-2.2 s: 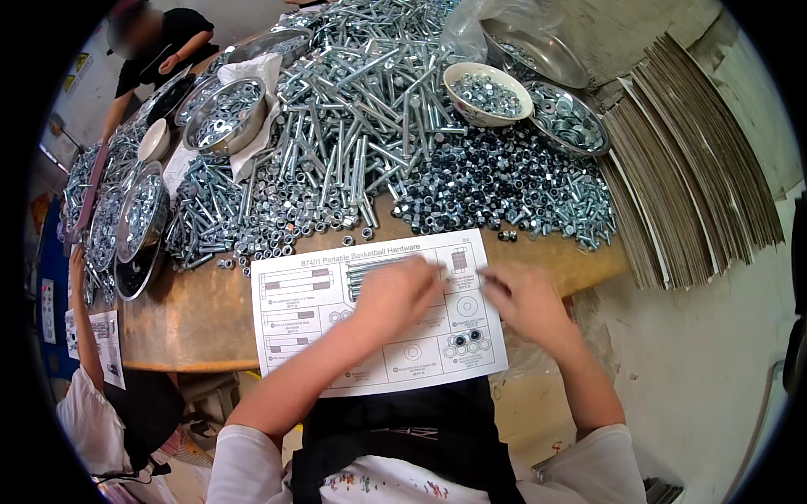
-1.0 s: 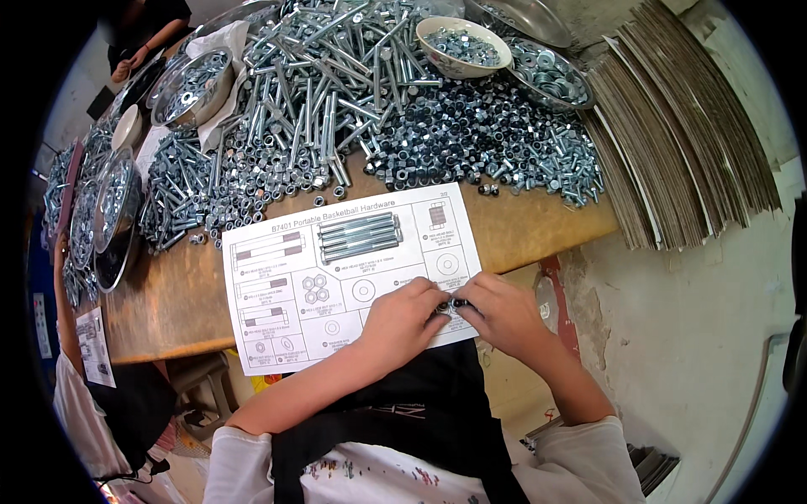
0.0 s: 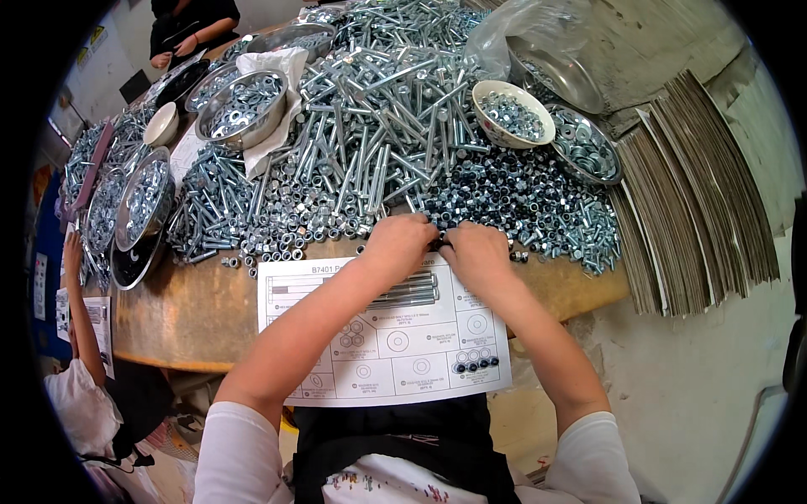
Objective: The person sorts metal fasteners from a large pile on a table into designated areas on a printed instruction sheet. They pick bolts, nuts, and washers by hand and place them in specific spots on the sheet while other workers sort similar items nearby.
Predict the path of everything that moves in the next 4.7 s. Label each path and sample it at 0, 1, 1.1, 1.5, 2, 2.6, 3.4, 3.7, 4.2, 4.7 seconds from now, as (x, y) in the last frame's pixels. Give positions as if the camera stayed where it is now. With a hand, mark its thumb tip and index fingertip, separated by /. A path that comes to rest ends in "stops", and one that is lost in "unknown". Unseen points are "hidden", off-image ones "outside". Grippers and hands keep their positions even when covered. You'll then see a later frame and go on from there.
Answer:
pair of dark lock nuts: (435, 244) (436, 300) (450, 333) (462, 354) (465, 354) (468, 354) (468, 354) (468, 354) hidden hidden
pair of dark lock nuts: (446, 244) (477, 285) (483, 329) (480, 352) (484, 352) (484, 352) (484, 352) (484, 352) hidden hidden
short silver bolts: hidden hidden hidden hidden hidden hidden (486, 277) (486, 276) (473, 274) (465, 278)
left hand: (423, 247)/(427, 241) (440, 309)/(434, 291) (452, 343)/(447, 326) (464, 371)/(467, 341) (479, 348)/(483, 320) (528, 266)/(528, 265) (467, 292)/(466, 284) (470, 293)/(466, 286) (476, 297)/(469, 289) (213, 261)/(213, 253)
right hand: (445, 250)/(453, 248) (477, 293)/(476, 279) (484, 336)/(484, 322) (484, 369)/(479, 344) (552, 300)/(554, 281) (549, 256)/(556, 260) (478, 293)/(478, 281) (485, 269)/(482, 261) (488, 271)/(486, 263) (407, 236)/(399, 228)

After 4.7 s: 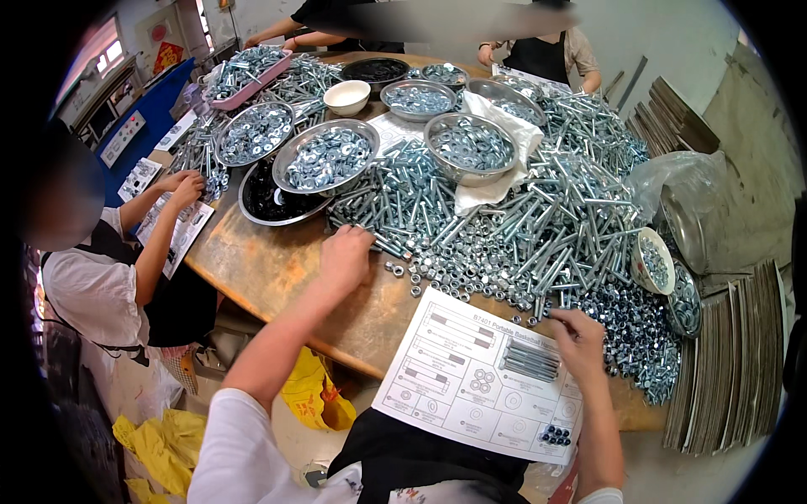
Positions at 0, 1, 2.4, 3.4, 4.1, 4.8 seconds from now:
pair of medium silver bolts: hidden (340, 263) (430, 371) stops
silver hex nuts: hidden hidden hidden (497, 370) (492, 378) (491, 386)
left hand: (370, 253)/(374, 246) (347, 274)/(344, 273) (399, 310)/(403, 291) (450, 370)/(454, 354) (465, 418)/(473, 397) (472, 397)/(485, 371)
right hand: (558, 324)/(555, 315) (499, 351)/(497, 340) (447, 343)/(453, 325) (495, 373)/(501, 361) (484, 419)/(489, 407) (494, 401)/(504, 384)

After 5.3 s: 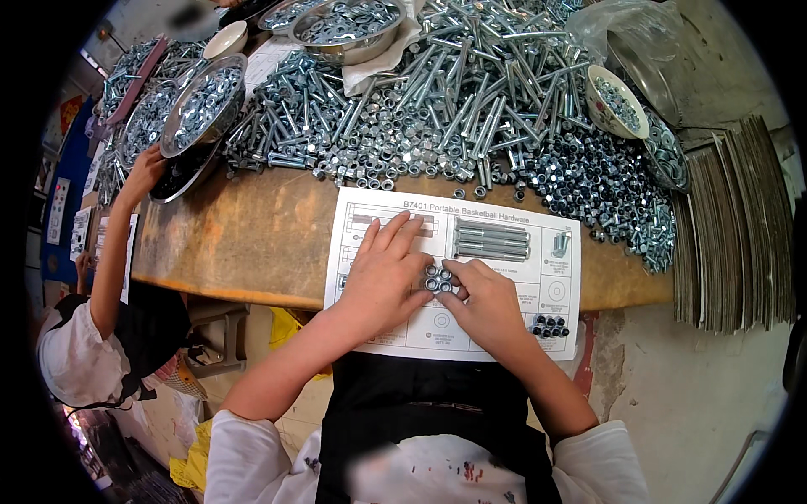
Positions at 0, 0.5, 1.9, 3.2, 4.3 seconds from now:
large flat washer: hidden hidden hidden (648, 194) (559, 293)
left hand: (427, 295)/(428, 262) (374, 262)/(368, 221) (286, 263)/(287, 254) (277, 261)/(278, 253) (288, 252)/(286, 243)
right hand: (444, 299)/(448, 267) (617, 128)/(616, 125) (545, 221)/(545, 210) (652, 196)/(644, 183) (552, 305)/(557, 285)

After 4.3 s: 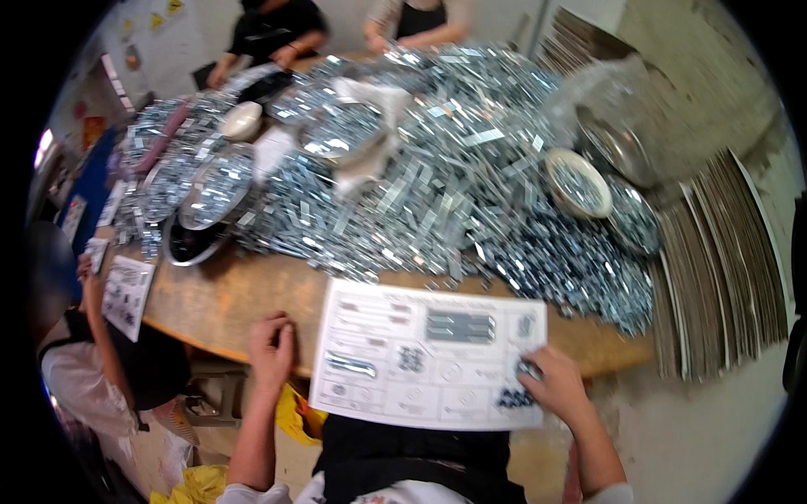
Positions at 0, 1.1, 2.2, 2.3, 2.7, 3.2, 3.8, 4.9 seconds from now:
small stack of silver washers: hidden hidden (351, 121) (359, 155) (422, 325) (452, 375) (478, 392) hidden
left hand: (284, 328)/(283, 320) (356, 127)/(360, 121) (340, 116)/(352, 118) (351, 149)/(363, 148) (414, 304)/(428, 298) (445, 356)/(459, 355) (483, 447)/(500, 452) (227, 206)/(224, 196)
right hand: (520, 379)/(525, 360) (543, 374)/(543, 365) (356, 129)/(364, 122) (362, 166)/(368, 157) (424, 338)/(420, 298) (459, 383)/(454, 342) (484, 404)/(483, 385) (252, 192)/(253, 186)

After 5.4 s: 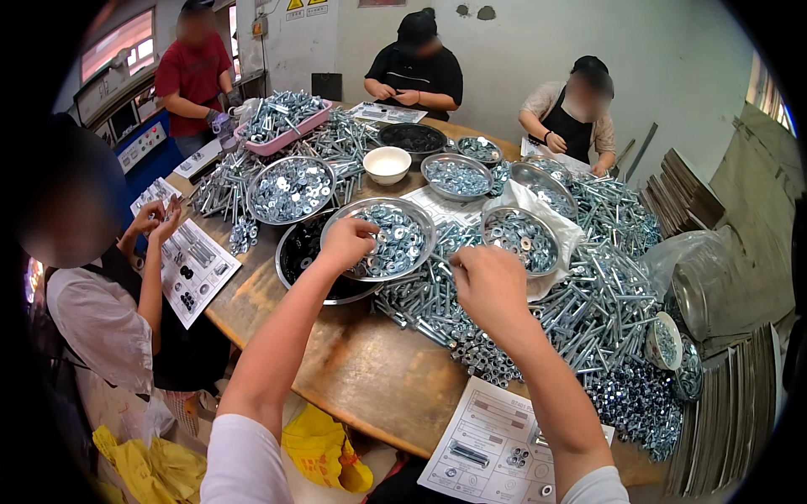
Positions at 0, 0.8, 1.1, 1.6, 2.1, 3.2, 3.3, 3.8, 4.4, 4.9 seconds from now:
bunch of flat silver washers: (376, 232) (485, 434) (495, 448) (499, 456) (515, 451) (528, 416) (540, 420) (530, 429) (476, 476) (469, 474)
thin metal rod: hidden (522, 437) (524, 455) (521, 459) (513, 446) (530, 413) (542, 416) (539, 434) (476, 475) (482, 477)
left hand: (373, 241)/(380, 231) (490, 413)/(511, 411) (487, 412)/(522, 425) (501, 413)/(530, 429) (507, 428)/(520, 427) (366, 229)/(362, 230) (396, 246)/(395, 251) (519, 443)/(523, 435) (456, 483)/(456, 471) (466, 485)/(468, 468)
right hand: (462, 268)/(461, 266) (536, 446)/(537, 440) (539, 459)/(540, 455) (537, 464)/(538, 462) (525, 457)/(523, 452) (545, 430)/(546, 425) (547, 430)/(547, 425) (543, 443)/(544, 437) (495, 483)/(494, 479) (498, 484)/(493, 479)

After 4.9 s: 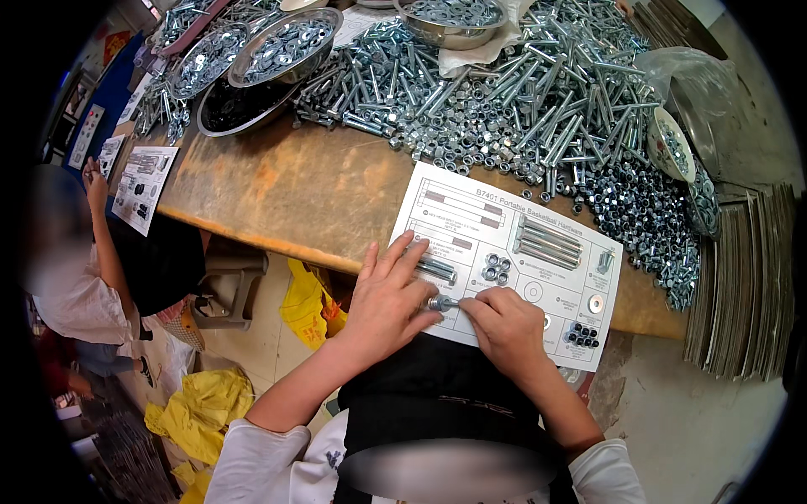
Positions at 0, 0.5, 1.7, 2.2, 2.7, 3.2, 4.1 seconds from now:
printed hardware instruction sheet: (507, 268) (507, 268) (497, 266) (501, 268) (497, 270) (439, 264) (262, 216)
short silver bolts: (605, 261) (605, 261) hidden (604, 260) (606, 270) (549, 256) (337, 188)
pair of medium silver bolts: (436, 268) (436, 268) (436, 268) (422, 265) (425, 264) (350, 266) (191, 212)
silver hex nuts: (497, 268) (497, 268) (497, 268) (490, 268) (492, 269) (418, 265) (234, 207)
small silver lock washer: (407, 296) (407, 296) (407, 296) (399, 293) (402, 290) (335, 291) (181, 230)
large flat washer: (596, 304) (596, 304) hidden (595, 303) (592, 311) (535, 302) (317, 236)
small stack of silver washers: (542, 322) (542, 322) (542, 322) (536, 322) (535, 328) (473, 320) (273, 251)
bunch of flat silver washers: (440, 302) (447, 305) (442, 306) (429, 300) (434, 300) (369, 296) (200, 235)
thin metal rod: (453, 304) (457, 307) (484, 82) hidden hidden hidden hidden
left hand: (435, 318)/(433, 292) (442, 318)/(444, 296) (378, 314)/(373, 302) (366, 307)/(367, 297) (366, 305)/(370, 297) (307, 299)/(309, 290) (178, 240)/(183, 233)
right hand: (476, 313)/(467, 305) (474, 317)/(469, 310) (483, 103)/(482, 92) (622, 255)/(620, 244) (620, 258)/(625, 253) (576, 238)/(578, 233) (393, 177)/(390, 173)

